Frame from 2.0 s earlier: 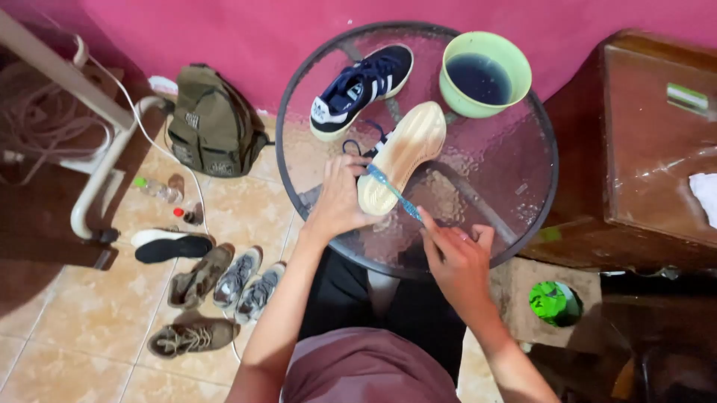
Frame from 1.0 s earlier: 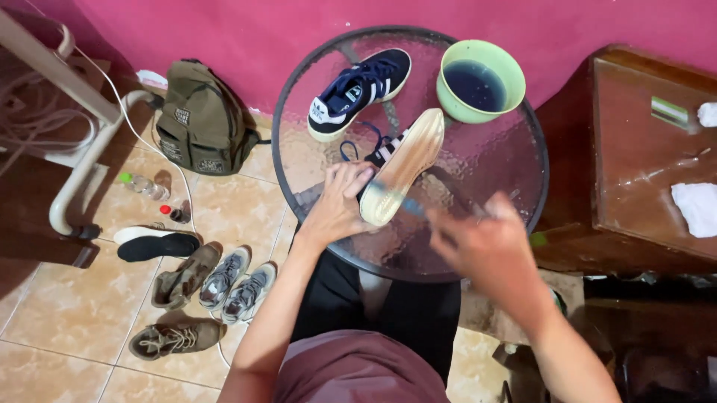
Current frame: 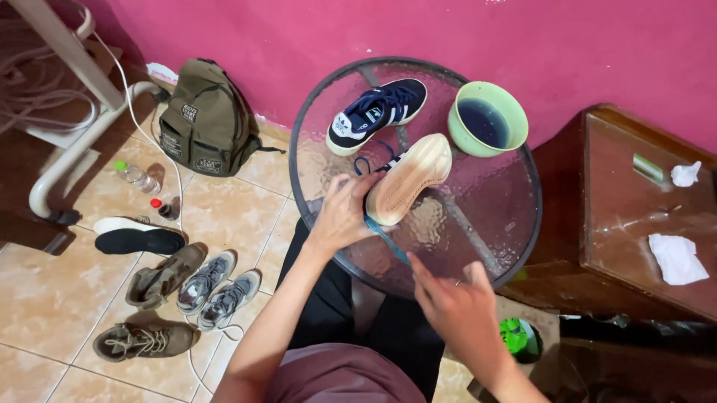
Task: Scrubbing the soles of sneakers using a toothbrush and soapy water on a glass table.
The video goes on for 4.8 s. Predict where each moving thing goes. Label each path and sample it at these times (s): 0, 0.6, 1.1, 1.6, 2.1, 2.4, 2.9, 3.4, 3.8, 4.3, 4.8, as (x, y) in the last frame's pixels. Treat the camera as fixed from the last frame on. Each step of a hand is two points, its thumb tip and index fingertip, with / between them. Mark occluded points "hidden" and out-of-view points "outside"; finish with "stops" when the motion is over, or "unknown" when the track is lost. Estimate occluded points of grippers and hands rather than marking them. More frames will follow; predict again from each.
navy sneaker with cream sole: (408, 179) (409, 167) (417, 167) (419, 168) (417, 169) (418, 171) stops
blue toothbrush: (393, 246) (407, 233) (437, 209) (421, 216) (452, 197) (453, 189) (460, 197) (466, 192) (465, 193) (454, 189) (441, 204)
left hand: (401, 221)/(375, 178) (394, 213)/(372, 164) (400, 210)/(381, 163) (399, 212)/(382, 163) (398, 211)/(381, 162) (398, 211)/(383, 163) (398, 214)/(383, 167) stops
right hand: (419, 279)/(408, 255) (423, 262)/(422, 244) (444, 239)/(446, 229) (428, 245)/(429, 232) (453, 221)/(459, 210) (453, 206)/(459, 200) (457, 213)/(469, 209) (460, 210)/(470, 208) (463, 215)/(468, 209) (451, 212)/(455, 204) (437, 244)/(444, 223)

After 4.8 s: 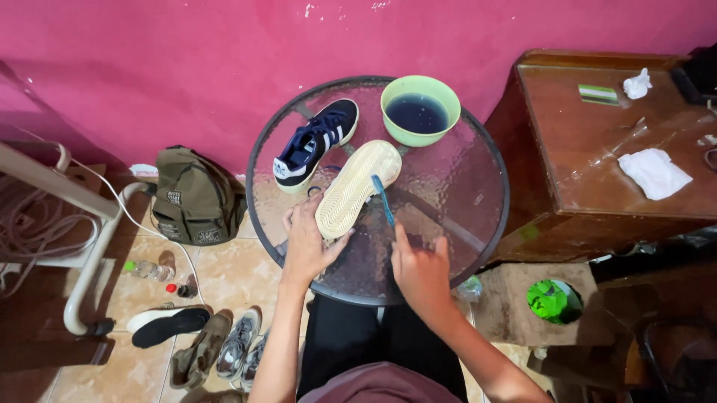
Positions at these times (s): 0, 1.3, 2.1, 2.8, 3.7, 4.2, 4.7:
blue toothbrush: (387, 207) (378, 222) (353, 248) (356, 227) (376, 209) (343, 231) (383, 200)
right hand: (397, 245)/(394, 224) (401, 254)/(389, 234) (380, 282)/(367, 261) (383, 262)/(369, 237) (395, 241)/(390, 222) (371, 264)/(358, 245) (399, 230)/(396, 212)

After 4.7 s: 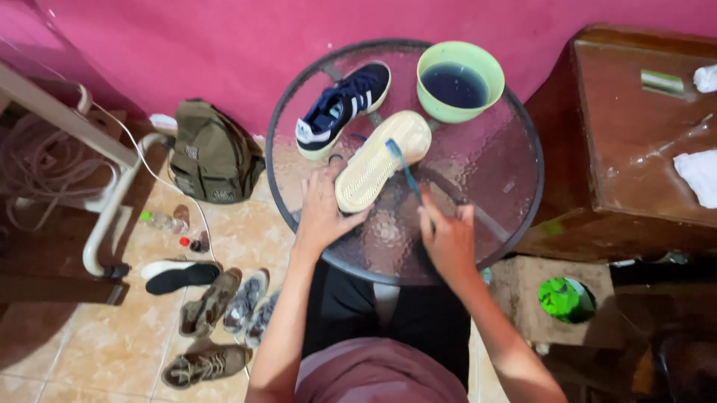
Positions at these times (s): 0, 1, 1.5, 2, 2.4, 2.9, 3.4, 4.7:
blue toothbrush: (409, 177) (411, 178) (411, 172) (409, 173) (436, 162) (440, 166) (442, 177) (434, 173)
right hand: (422, 211)/(421, 191) (423, 210)/(422, 189) (415, 200)/(419, 183) (414, 200)/(418, 186) (440, 188)/(442, 174) (441, 190)/(443, 177) (443, 201)/(445, 188) (436, 199)/(437, 183)

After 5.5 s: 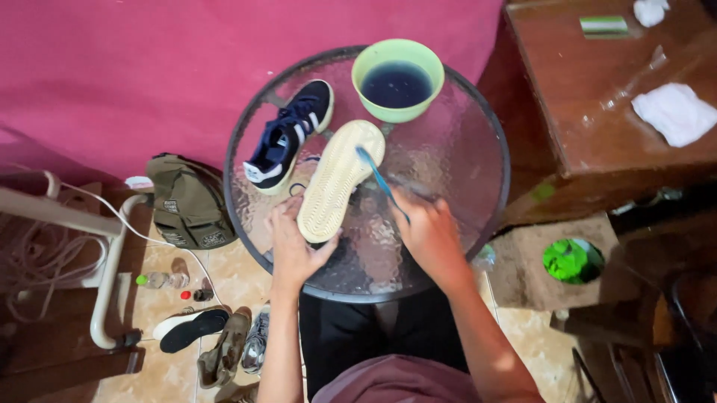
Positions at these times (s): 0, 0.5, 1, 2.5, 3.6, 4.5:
navy sneaker with cream sole: (339, 179) (338, 181) (333, 179) (338, 174) (325, 170) (340, 166)
blue toothbrush: (382, 184) (380, 196) (375, 167) (370, 200) (360, 198) (351, 221)
left hand: (340, 233)/(303, 204) (339, 234)/(305, 202) (337, 233)/(302, 199) (341, 226)/(303, 193) (327, 228)/(294, 179) (344, 224)/(305, 182)
right hand: (394, 210)/(389, 191) (398, 226)/(392, 206) (391, 206)/(386, 183) (387, 232)/(382, 216) (380, 225)/(373, 211) (375, 235)/(368, 223)

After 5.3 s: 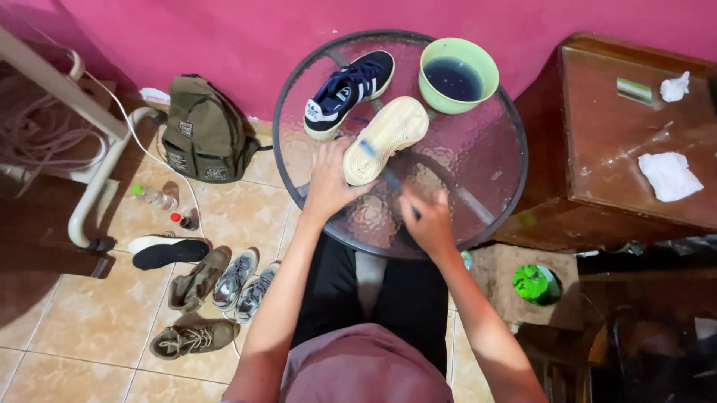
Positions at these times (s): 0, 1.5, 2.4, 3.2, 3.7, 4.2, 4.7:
blue toothbrush: (390, 178) (408, 177) (423, 160) (419, 135) (413, 158) (420, 162) (411, 173)
right hand: (402, 202)/(401, 189) (418, 205)/(416, 193) (429, 181)/(432, 175) (425, 155)/(426, 148) (422, 174)/(428, 168) (428, 194)/(427, 182) (421, 199)/(421, 189)

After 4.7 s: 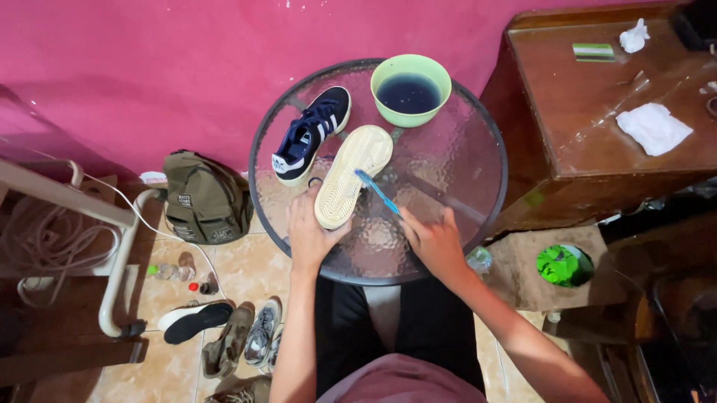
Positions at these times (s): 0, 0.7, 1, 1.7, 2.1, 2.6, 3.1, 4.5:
blue toothbrush: (383, 198) (370, 183) (388, 196) (382, 198) (377, 193) (381, 201) (386, 207) (379, 217)
right hand: (399, 221)/(396, 212) (393, 205)/(386, 195) (405, 216)/(400, 206) (397, 220)/(392, 208) (395, 215)/(392, 204) (394, 222)/(392, 212) (402, 227)/(398, 216) (396, 239)/(393, 223)

